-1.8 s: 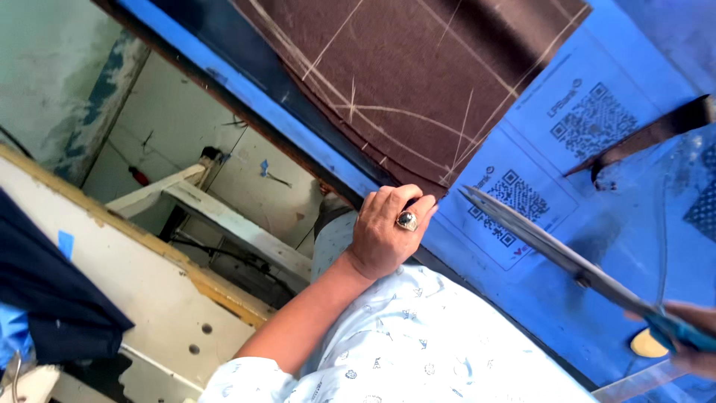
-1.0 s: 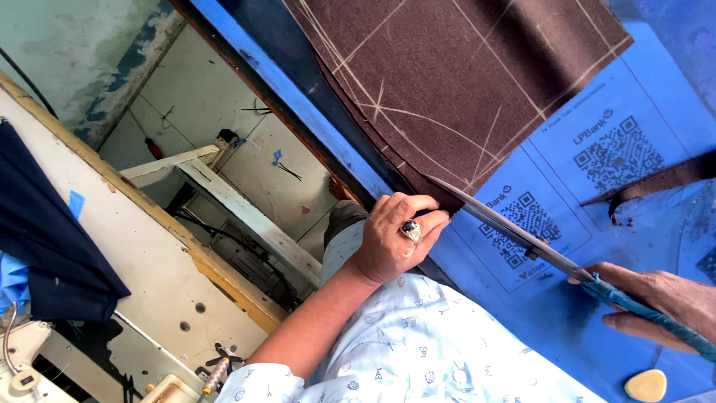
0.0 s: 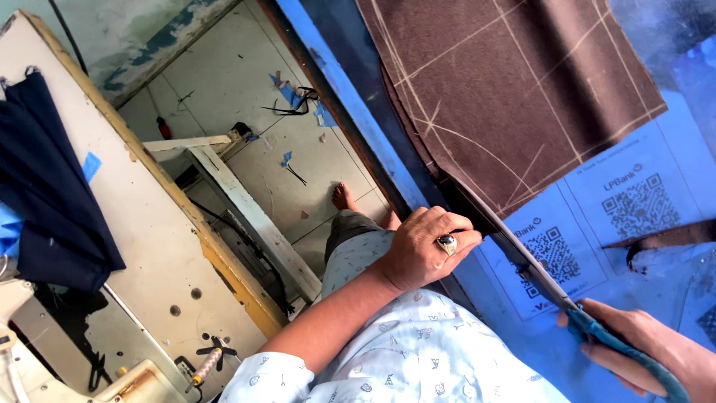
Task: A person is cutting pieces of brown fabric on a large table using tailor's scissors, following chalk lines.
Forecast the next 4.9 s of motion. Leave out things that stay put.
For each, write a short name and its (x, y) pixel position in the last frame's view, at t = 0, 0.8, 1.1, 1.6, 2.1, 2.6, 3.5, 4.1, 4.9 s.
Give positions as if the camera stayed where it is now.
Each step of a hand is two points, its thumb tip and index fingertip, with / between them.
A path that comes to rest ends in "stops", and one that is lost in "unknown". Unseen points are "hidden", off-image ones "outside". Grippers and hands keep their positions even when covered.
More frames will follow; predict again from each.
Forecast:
tailor's scissors with blue handles: (531, 269) (501, 239) (493, 232) (472, 203) (454, 175) (631, 216) (600, 320) (603, 293) (577, 337)
chalk-marked brown fabric panel: (503, 84) (500, 53) (497, 44) (490, 33) (489, 34) (500, 36) stops
thin brown fabric offcut: (461, 205) (453, 204) (443, 202) (439, 195) (434, 192) hidden hidden hidden hidden
left hand: (477, 230)/(476, 237) (456, 229)/(454, 242) (459, 230)/(444, 244) (460, 243)/(454, 240) (460, 247)/(451, 242) (333, 229)/(331, 229) (517, 188)/(520, 182) (518, 194)/(526, 190) (520, 186)/(523, 181)
right hand: (573, 343)/(555, 328) (522, 309)/(502, 289) (514, 298)/(501, 290) (492, 265)/(478, 258) (476, 237)/(470, 237) (617, 288)/(603, 265) outside/(612, 373) (657, 375)/(641, 333) outside/(611, 378)

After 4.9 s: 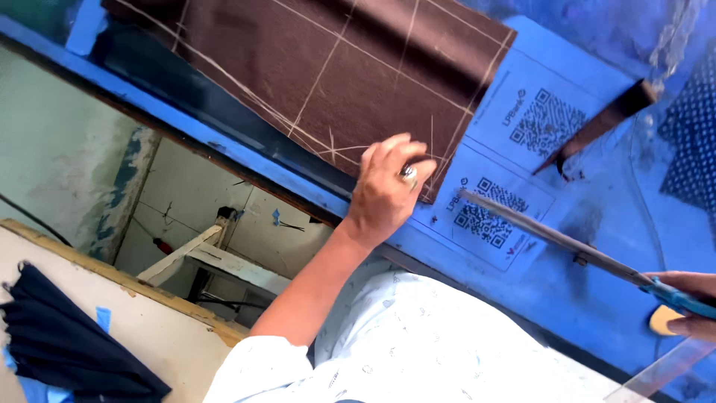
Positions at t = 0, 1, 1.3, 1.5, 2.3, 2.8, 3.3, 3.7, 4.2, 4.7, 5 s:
tailor's scissors with blue handles: (587, 255) (592, 261) (593, 263) (571, 266) (414, 289) (208, 210) (155, 166) (148, 159) (152, 161) (142, 158) (161, 208)
chalk-marked brown fabric panel: (330, 67) (324, 68) (309, 56) (320, 42) stops
left hand: (429, 169)/(430, 164) (439, 210)/(435, 189) (428, 212)/(425, 190) (424, 227)/(428, 195) (300, 143)/(308, 145) (305, 102)/(322, 118) (306, 136)/(314, 159) (307, 139)/(317, 166) stops

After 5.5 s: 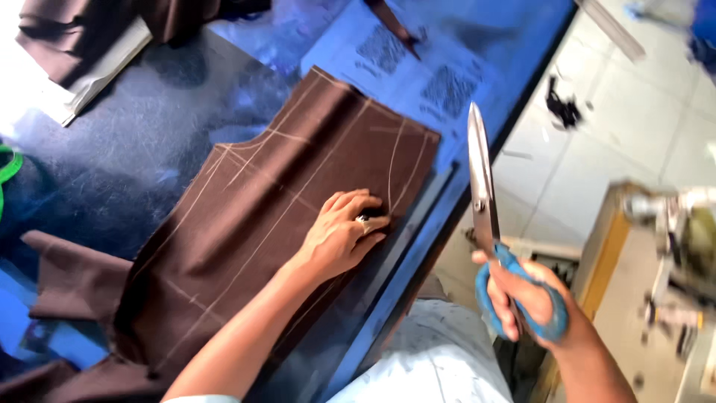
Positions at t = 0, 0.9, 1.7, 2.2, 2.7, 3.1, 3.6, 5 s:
tailor's scissors with blue handles: (484, 210) outside outside outside outside hidden hidden hidden
yellow tailor's chalk: hidden outside outside (504, 35) (472, 112) (434, 204) (462, 125) (459, 129)
clear ruler with red edge: (610, 28) (610, 28) (610, 28) (508, 46) (380, 69) (252, 91) (356, 152) (340, 172)
left hand: (382, 235)/(388, 221) (577, 106)/(530, 132) (432, 85)/(431, 92) (382, 138)/(386, 142) (408, 118)/(408, 118) (300, 93)/(276, 79) (352, 177)/(342, 152) (350, 182)/(330, 164)
right hand: (493, 264)/(471, 265) (453, 30)/(470, 23) (512, 4)/outside unknown

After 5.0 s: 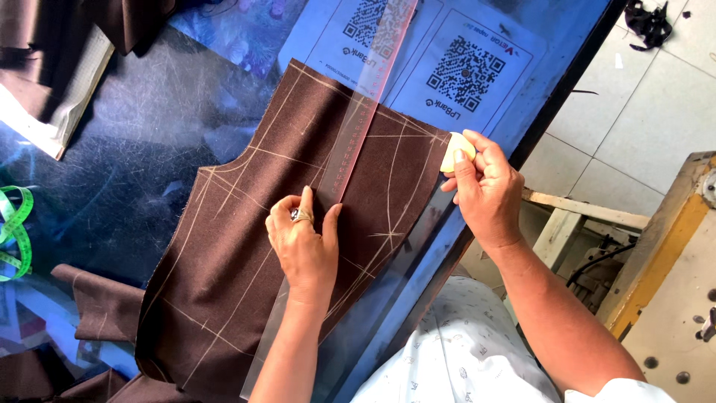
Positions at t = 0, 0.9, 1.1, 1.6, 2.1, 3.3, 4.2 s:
yellow tailor's chalk: (458, 153) (454, 128) (452, 124) (430, 193) (418, 216) (438, 147) (419, 137)
clear ruler with red edge: (332, 185) (402, 209) (402, 206) (408, 202) (394, 223) (348, 215) (363, 226)
left hand: (338, 205)/(314, 188) (380, 241)/(378, 200) (383, 244)/(382, 202) (383, 243)/(384, 203) (362, 268)/(366, 228) (335, 238)/(332, 203) (348, 260)/(342, 224)
right hand: (462, 153)/(464, 136) (456, 126)/(461, 112) (454, 116)/(459, 103) (428, 188)/(429, 174) (419, 213)/(422, 198) (434, 156)/(438, 137) (416, 145)/(419, 125)

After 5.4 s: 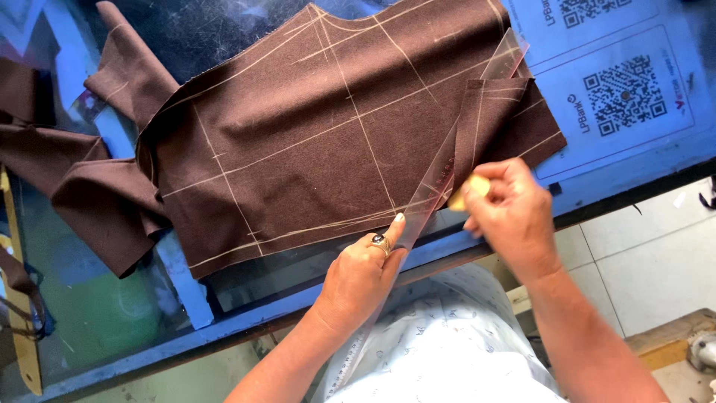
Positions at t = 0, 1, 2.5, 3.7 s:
yellow tailor's chalk: (470, 191) (561, 106) (533, 95) (353, 120)
clear ruler with red edge: (420, 213) (500, 117) (381, 167) (383, 183)
chalk-marked brown fabric panel: (330, 134) (335, 131) (336, 124) (253, 165)
left hand: (399, 255)/(402, 217) (496, 99)/(470, 101) (440, 210)/(381, 159) (433, 213)/(412, 157)
right hand: (469, 189)/(477, 173) (561, 101)/(553, 84) (534, 90)/(539, 89) (357, 106)/(351, 116)

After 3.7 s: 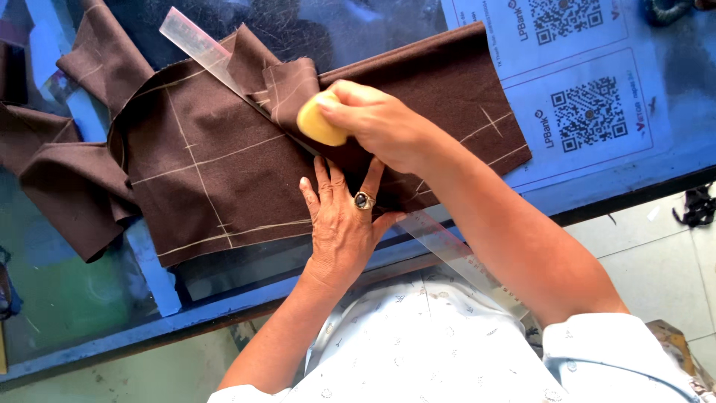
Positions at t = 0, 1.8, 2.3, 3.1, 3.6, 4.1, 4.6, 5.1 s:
yellow tailor's chalk: (321, 120) (501, 310) (339, 288) (302, 136) (267, 95) (470, 180) (385, 208) (423, 224)
clear ruler with red edge: (352, 182) (292, 203) (254, 172) (271, 168) (267, 168) (286, 165) (317, 155) (291, 154)
chalk-marked brown fabric panel: (224, 157) (99, 145) (90, 141) stops
left hand: (401, 215)/(381, 160) outside (248, 164)/(248, 141) (261, 144)/(255, 127) (257, 147)/(253, 131) (289, 165)/(272, 155) (328, 164)/(310, 155) (309, 170)/(293, 159)
right hand: (324, 106)/(319, 115) (509, 305)/(508, 303) (338, 287)/(338, 280) (297, 139)/(308, 144) (264, 92)/(289, 110) (464, 177)/(471, 184) (379, 208)/(390, 209) (420, 231)/(427, 235)

